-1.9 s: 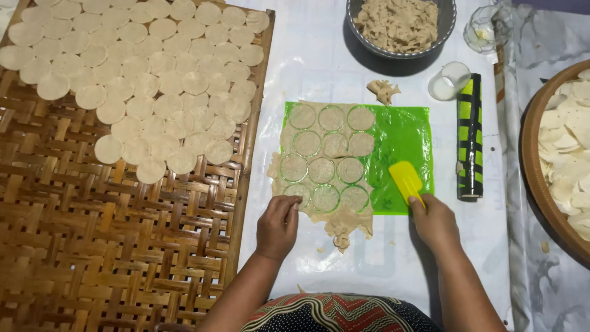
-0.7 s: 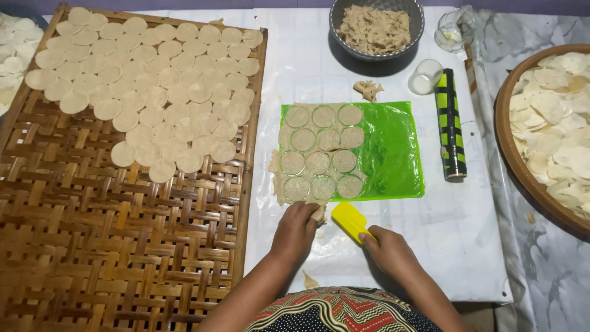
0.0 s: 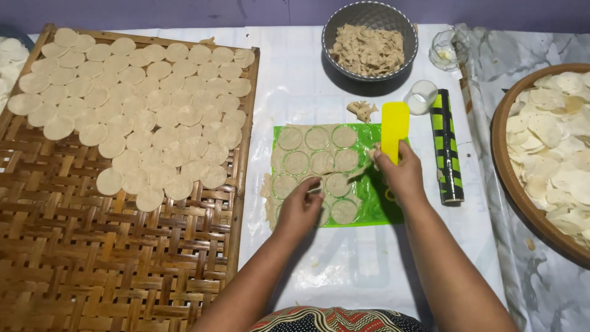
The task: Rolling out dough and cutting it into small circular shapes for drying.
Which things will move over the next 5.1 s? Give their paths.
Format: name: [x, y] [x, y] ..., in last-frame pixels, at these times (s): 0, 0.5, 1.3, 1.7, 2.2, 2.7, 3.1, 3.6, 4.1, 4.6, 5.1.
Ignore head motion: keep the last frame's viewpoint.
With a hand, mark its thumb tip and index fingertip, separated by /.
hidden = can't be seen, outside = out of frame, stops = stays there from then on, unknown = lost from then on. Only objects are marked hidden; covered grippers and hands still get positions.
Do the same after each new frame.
yellow spatula: [394, 134] [375, 105] [374, 183] [370, 181] [391, 153] [364, 178] [358, 167] [322, 195] [317, 203] [328, 204] [368, 157]
round dough cutout: [347, 160] [347, 160] [347, 160] [347, 160] [347, 160] [347, 160] [338, 157] [299, 189] [150, 195] [125, 191] [121, 196]
large strip of dough trimmings: [369, 159] [363, 109] [368, 115] stops
small dough scrap: hidden hidden hidden [353, 154] [379, 139] [376, 145] stops
left hand: [323, 198]/[320, 180] [317, 186]/[313, 172] [352, 141]/[348, 108] [329, 140]/[330, 131] [308, 168]/[309, 160] [301, 185]/[302, 178] [301, 177]/[306, 172] [292, 187]/[290, 185] [140, 202]/[141, 198] [116, 195]/[117, 192] [116, 197]/[94, 193]
right hand: [376, 155]/[383, 151] [382, 119]/[384, 118] [381, 194]/[378, 184] [379, 192]/[373, 184] [403, 167]/[402, 164] [375, 191]/[369, 181] [367, 180]/[362, 168] [340, 211]/[329, 196] [334, 216]/[327, 202] [348, 218]/[339, 203] [376, 168]/[372, 161]

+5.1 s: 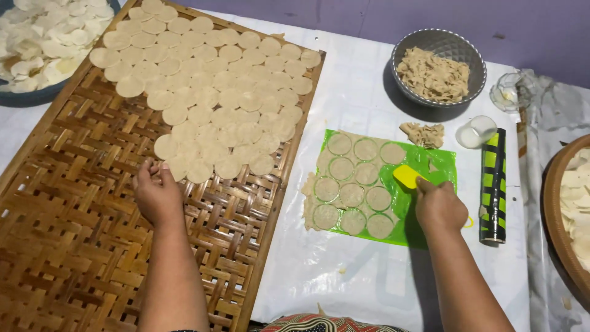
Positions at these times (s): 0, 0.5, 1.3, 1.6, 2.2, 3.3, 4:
yellow spatula: [412, 179] [405, 164] [336, 195] [352, 197] [362, 195] [405, 161] [412, 146]
round dough cutout: [393, 153] [395, 151] [272, 173] [164, 140] [161, 126] [173, 116] [173, 116]
left hand: [168, 169]/[151, 161] [241, 178]/[235, 162] [269, 171]/[270, 169] [159, 136]/[159, 131] [150, 123]/[152, 116] [305, 206]/[312, 199] [310, 205]/[314, 198]
right hand: [419, 191]/[416, 184] [413, 179]/[414, 169] [352, 212]/[347, 197] [368, 215]/[363, 199] [378, 212]/[375, 197] [414, 174]/[413, 168] [418, 156]/[419, 152]

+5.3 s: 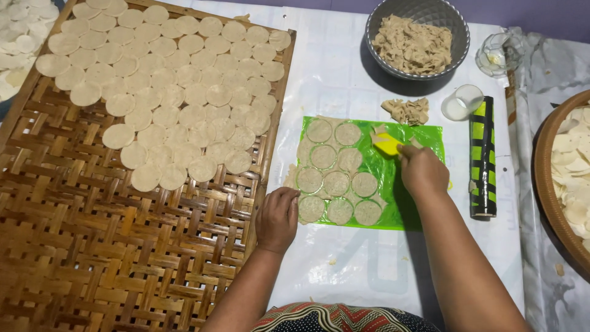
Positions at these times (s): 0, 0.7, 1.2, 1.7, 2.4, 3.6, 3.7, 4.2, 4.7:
yellow spatula: [391, 146] [428, 158] [407, 211] [403, 161] [414, 216] [380, 224] [376, 227] [365, 223] [370, 225]
round dough cutout: [368, 212] [368, 212] [368, 212] [368, 212] [368, 212] [359, 216] [350, 222] [299, 203] [235, 181]
left hand: [296, 198]/[299, 194] [294, 199]/[298, 194] [294, 199]/[297, 196] [295, 201]/[298, 197] [292, 201]/[294, 193] [324, 205]/[340, 213] [323, 202]/[345, 218] [294, 202]/[294, 198] [227, 182]/[228, 177]
right hand: [403, 158]/[400, 154] [440, 171]/[440, 168] [419, 225]/[417, 217] [414, 175]/[412, 168] [427, 229]/[427, 218] [398, 242]/[390, 226] [394, 244]/[387, 228] [384, 243]/[379, 227] [387, 244]/[382, 228]

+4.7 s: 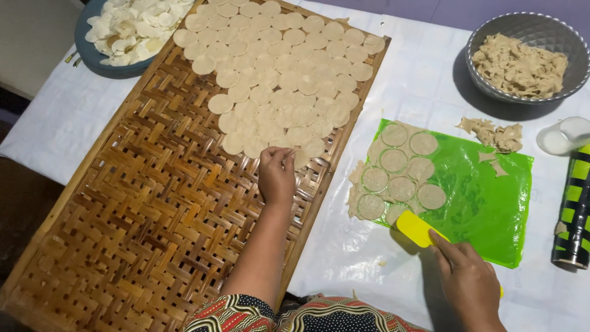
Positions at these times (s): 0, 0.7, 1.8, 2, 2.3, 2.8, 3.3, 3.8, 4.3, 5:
yellow spatula: [420, 231] [461, 223] [435, 211] [424, 215] [410, 215] [412, 217] [445, 198] [441, 181] [438, 175] [400, 191]
round dough cutout: [299, 158] [288, 153] stops
round dough cutout: [431, 196] [431, 196] [418, 197] [395, 202] [363, 187] [310, 168] stops
round dough cutout: [420, 169] [420, 169] [420, 169] [420, 169] [420, 169] [420, 169] [420, 169] [420, 169] [419, 161] [375, 178]
left hand: [290, 158]/[292, 155] [285, 146]/[275, 140] [385, 191]/[403, 208] [381, 200]/[388, 198] [358, 187]/[354, 182] [304, 164]/[301, 162] [300, 158]/[302, 151] [298, 154]/[296, 143] [337, 164]/[336, 154] [362, 180]/[362, 178]
right hand: [436, 255]/[434, 237] [472, 242]/[475, 230] [447, 234]/[448, 217] [439, 236]/[437, 220] [425, 235]/[424, 221] [426, 237]/[426, 222] [458, 215]/[462, 205] [455, 197]/[450, 191] [449, 191]/[447, 184] [413, 209]/[410, 195]

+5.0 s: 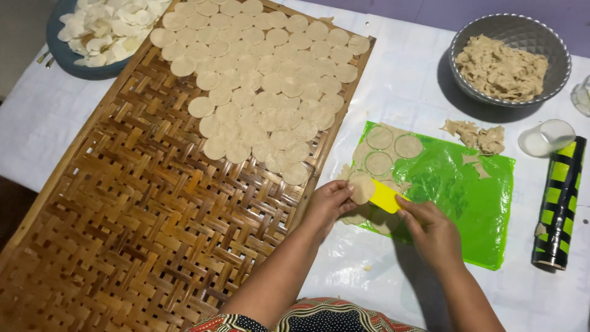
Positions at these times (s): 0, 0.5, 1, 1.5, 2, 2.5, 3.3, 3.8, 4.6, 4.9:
yellow spatula: [387, 198] [386, 206] [407, 199] [427, 164] [419, 150] [382, 190] [406, 187] [422, 165] [404, 124] [459, 138]
round dough cutout: [360, 188] [306, 167] [310, 163] stops
round dough cutout: [408, 147] [408, 147] [408, 147] [408, 147] [403, 137] [359, 179] [318, 141] stops
thin dough trimming: hidden hidden hidden hidden hidden hidden [395, 127] [395, 127] [391, 115] [465, 110]
left hand: [350, 187]/[351, 184] [307, 166]/[308, 161] [302, 164]/[297, 152] [301, 159]/[293, 154] [340, 164]/[339, 156] [349, 173]/[346, 169] [307, 136]/[307, 137] [341, 174]/[339, 155] [342, 191]/[342, 182] [342, 190]/[343, 183]
right hand: [401, 216]/[398, 202] [400, 225]/[399, 211] [420, 216]/[420, 207] [440, 176]/[436, 171] [429, 168]/[430, 152] [394, 208]/[391, 196] [420, 205]/[419, 193] [430, 178]/[428, 172] [413, 137]/[414, 129] [457, 150]/[456, 157]

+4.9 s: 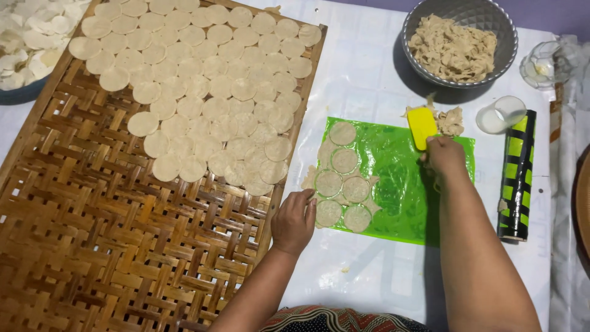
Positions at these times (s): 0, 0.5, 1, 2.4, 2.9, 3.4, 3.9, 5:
yellow spatula: [423, 130] [402, 190] [379, 175] [397, 189] [401, 187] [402, 189] [389, 204] [397, 160]
small clump of dough scraps: hidden [365, 193] [365, 193] [357, 187] [357, 182] [355, 196] [348, 192] [393, 150]
left hand: [313, 200]/[313, 192] [313, 201]/[312, 194] [311, 200]/[311, 192] [348, 182]/[348, 174] [350, 172]/[351, 171] [347, 203]/[344, 195] [339, 191]/[335, 185] [355, 171]/[359, 167]
right hand: [422, 142]/[421, 149] [417, 206]/[413, 197] [393, 190]/[389, 179] [410, 210]/[409, 199] [414, 208]/[413, 195] [415, 209]/[415, 195] [406, 222]/[400, 210] [411, 177]/[409, 166]

